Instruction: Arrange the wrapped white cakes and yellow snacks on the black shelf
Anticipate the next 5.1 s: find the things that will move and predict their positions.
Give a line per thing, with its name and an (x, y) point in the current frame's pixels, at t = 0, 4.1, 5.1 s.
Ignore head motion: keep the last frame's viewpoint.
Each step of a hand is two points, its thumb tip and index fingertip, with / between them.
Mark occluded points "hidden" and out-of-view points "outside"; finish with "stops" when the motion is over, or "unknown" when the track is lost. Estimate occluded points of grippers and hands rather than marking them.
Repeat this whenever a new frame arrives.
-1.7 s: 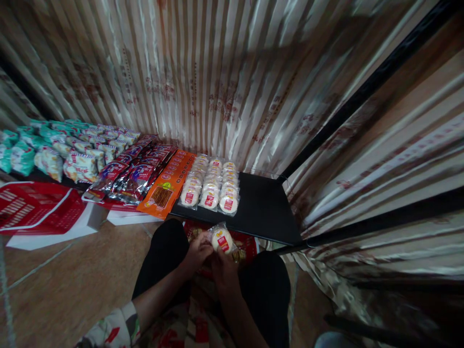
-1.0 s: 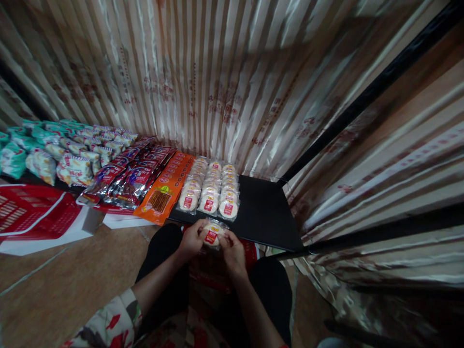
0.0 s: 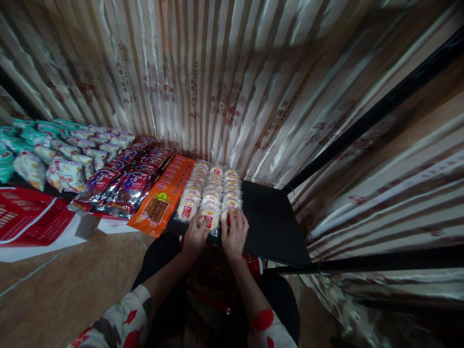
large red snack bag: (218, 271) (222, 267) (224, 284)
left hand: (206, 229)/(209, 219) (214, 266)/(212, 264) (211, 282)/(212, 273)
right hand: (225, 221)/(228, 210) (207, 286)/(199, 285) (228, 280)/(217, 277)

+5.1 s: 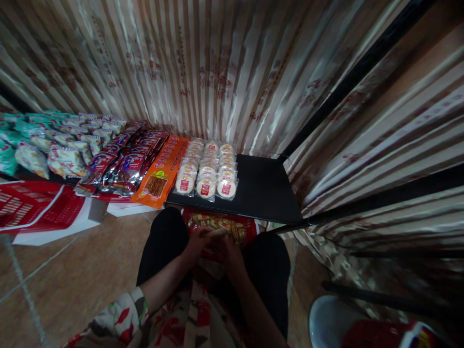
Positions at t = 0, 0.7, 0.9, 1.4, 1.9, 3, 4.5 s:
wrapped round white cake: hidden (216, 233) (214, 233) (217, 229) (210, 233) (228, 205) (227, 192)
left hand: (212, 240)/(213, 233) (203, 244)/(215, 240) (204, 244)/(216, 239) (204, 242)/(209, 228) (205, 234)/(204, 228) (223, 218)/(224, 203) (225, 216)/(228, 205)
right hand: (226, 235)/(217, 235) (225, 231)/(221, 230) (224, 234)/(223, 232) (226, 234)/(227, 229) (219, 237)/(219, 229) (234, 209)/(233, 205) (232, 195)/(235, 192)

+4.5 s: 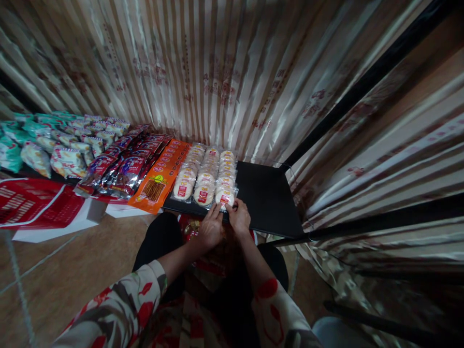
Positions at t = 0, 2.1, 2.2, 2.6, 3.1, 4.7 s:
wrapped round white cake: hidden hidden hidden hidden (207, 248) (214, 240)
large red snack bag: (216, 251) (221, 229) (220, 229) (215, 242) (204, 271) (204, 271)
right hand: (229, 204)/(233, 200) (199, 257)/(193, 257) (198, 257)/(193, 257) unknown

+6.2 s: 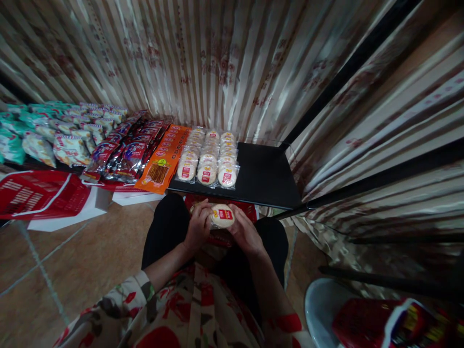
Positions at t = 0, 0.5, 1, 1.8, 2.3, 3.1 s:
wrapped round white cake: (222, 216) (221, 218) (217, 211) (231, 190) (231, 184) (229, 179)
left hand: (208, 217)/(214, 216) (209, 217)/(212, 215) (209, 219)/(214, 212) (221, 201)/(223, 187) (222, 197)/(224, 183) (222, 200)/(227, 188)
right hand: (236, 210)/(231, 205) (227, 219)/(226, 210) (223, 216)/(225, 212) (236, 193)/(237, 188) (237, 187)/(237, 184) (233, 185)/(236, 181)

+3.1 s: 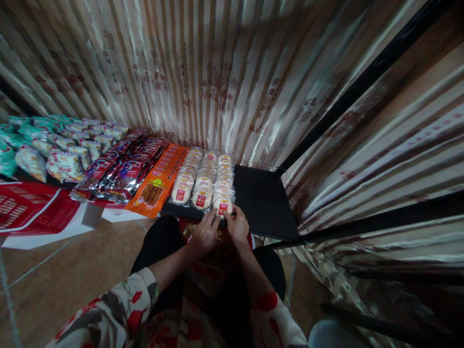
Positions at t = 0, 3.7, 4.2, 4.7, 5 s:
left hand: (215, 229)/(221, 216) (216, 273)/(221, 266) (217, 280)/(222, 273) (202, 251)/(208, 252) (201, 247)/(211, 242)
right hand: (227, 212)/(231, 207) (219, 243)/(210, 252) (222, 250)/(219, 247) (226, 257)/(227, 243) (219, 261)/(219, 250)

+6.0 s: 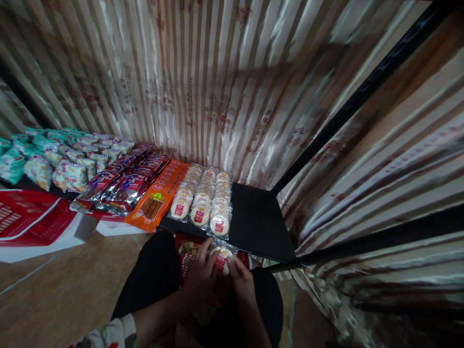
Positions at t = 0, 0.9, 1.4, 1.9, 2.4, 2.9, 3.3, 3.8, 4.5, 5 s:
wrapped round white cake: (222, 259) (219, 251) (216, 251) (223, 258) (242, 250) (259, 221) (254, 205) (247, 191) (238, 205) (192, 228)
left hand: (216, 264)/(220, 252) (214, 265)/(220, 252) (208, 258)/(218, 248) (213, 270)/(226, 258) (229, 266)/(244, 249) (255, 242)/(261, 226) (254, 226)/(256, 210) (250, 206)/(251, 198) (246, 236)/(251, 215) (186, 257)/(193, 238)
right hand: (227, 259)/(224, 255) (224, 255)/(224, 248) (221, 255)/(221, 247) (227, 263)/(228, 252) (246, 256)/(247, 246) (262, 226)/(263, 222) (257, 208)/(258, 206) (252, 195)/(251, 193) (245, 211)/(245, 206) (199, 231)/(198, 229)

